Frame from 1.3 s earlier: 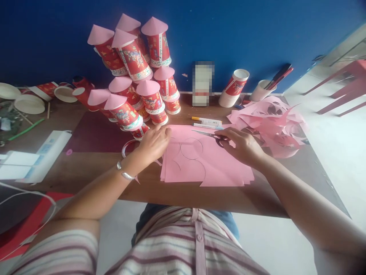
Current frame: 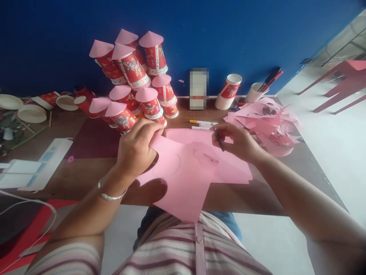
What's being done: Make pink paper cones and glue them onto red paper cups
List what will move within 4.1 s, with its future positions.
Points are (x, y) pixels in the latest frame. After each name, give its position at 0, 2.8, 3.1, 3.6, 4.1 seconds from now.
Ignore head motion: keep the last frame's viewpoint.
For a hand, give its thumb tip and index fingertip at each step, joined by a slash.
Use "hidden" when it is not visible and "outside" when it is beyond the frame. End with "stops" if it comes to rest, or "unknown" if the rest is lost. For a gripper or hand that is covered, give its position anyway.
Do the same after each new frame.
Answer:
black-handled scissors: (218, 137) (197, 181) (193, 177) stops
pink paper sheet with traced circle and cutouts: (180, 172) (162, 149) (165, 154) (168, 156) (169, 156)
left hand: (152, 134)/(164, 131) (163, 158)/(164, 145) (165, 166)/(165, 153) (164, 163)/(168, 157) (159, 161)/(168, 156)
right hand: (210, 144)/(208, 132) (194, 190)/(189, 187) (189, 185)/(187, 187) (187, 184)/(185, 186) (186, 182)/(185, 185)

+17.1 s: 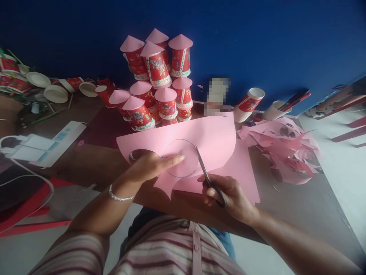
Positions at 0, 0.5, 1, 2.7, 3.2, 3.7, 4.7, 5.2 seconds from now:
black-handled scissors: (207, 179) (207, 179) (206, 179) (206, 179) (206, 178) (206, 178) (210, 173) (214, 174)
pink paper sheet with traced circle and cutouts: hidden (185, 149) (187, 149) (189, 151) (189, 151) (189, 152) (195, 148) (202, 148)
right hand: (205, 188)/(197, 185) (205, 188)/(197, 185) (204, 188)/(195, 186) (202, 189)/(194, 184) (201, 188)/(193, 184) (201, 188)/(192, 183) (209, 180)/(198, 179) (213, 180)/(199, 177)

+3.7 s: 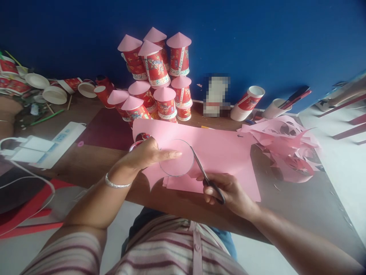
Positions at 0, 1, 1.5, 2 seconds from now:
black-handled scissors: (206, 177) (210, 173) (214, 174) (210, 177)
pink paper sheet with traced circle and cutouts: (189, 151) (195, 148) (202, 148) hidden
left hand: (171, 154)/(149, 153) (177, 143)/(164, 149) (146, 166)/(188, 161) unknown
right hand: (202, 187)/(193, 183) (209, 180)/(198, 179) (213, 180)/(200, 177) (209, 188)/(199, 182)

